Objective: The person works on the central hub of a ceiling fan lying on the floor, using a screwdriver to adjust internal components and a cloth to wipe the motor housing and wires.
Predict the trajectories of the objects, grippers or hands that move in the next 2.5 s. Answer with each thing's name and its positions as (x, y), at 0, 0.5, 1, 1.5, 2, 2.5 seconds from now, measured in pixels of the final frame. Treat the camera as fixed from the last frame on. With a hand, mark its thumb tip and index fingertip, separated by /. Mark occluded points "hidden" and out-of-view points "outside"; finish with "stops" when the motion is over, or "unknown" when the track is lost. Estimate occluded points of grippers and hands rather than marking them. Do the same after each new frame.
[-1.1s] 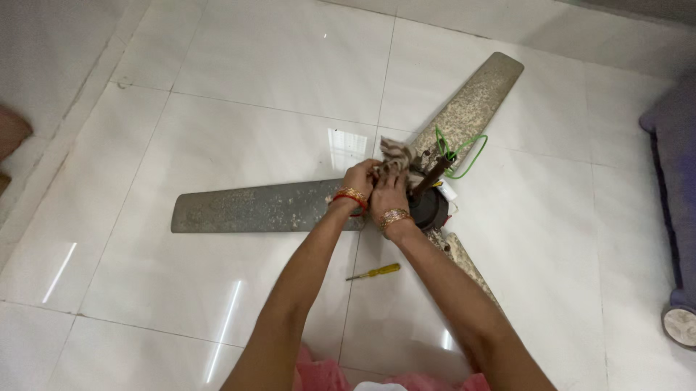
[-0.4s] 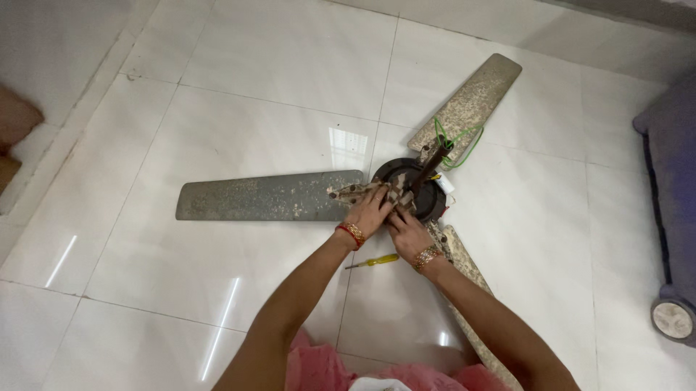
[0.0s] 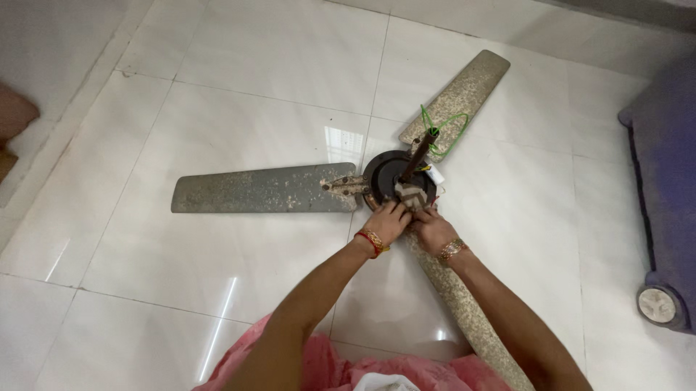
brown striped cloth: (410, 198) (423, 213) (420, 207) (386, 201) (375, 212) (388, 194)
left hand: (397, 227)/(405, 215) (403, 234)/(414, 222) (393, 230)/(411, 217) (366, 202)/(368, 193) (350, 233)/(356, 219) (364, 226)/(384, 211)
right hand: (420, 232)/(414, 226) (428, 245)/(420, 235) (434, 235)/(426, 226) (398, 220)/(388, 210) (380, 233)/(373, 232) (406, 224)/(397, 207)

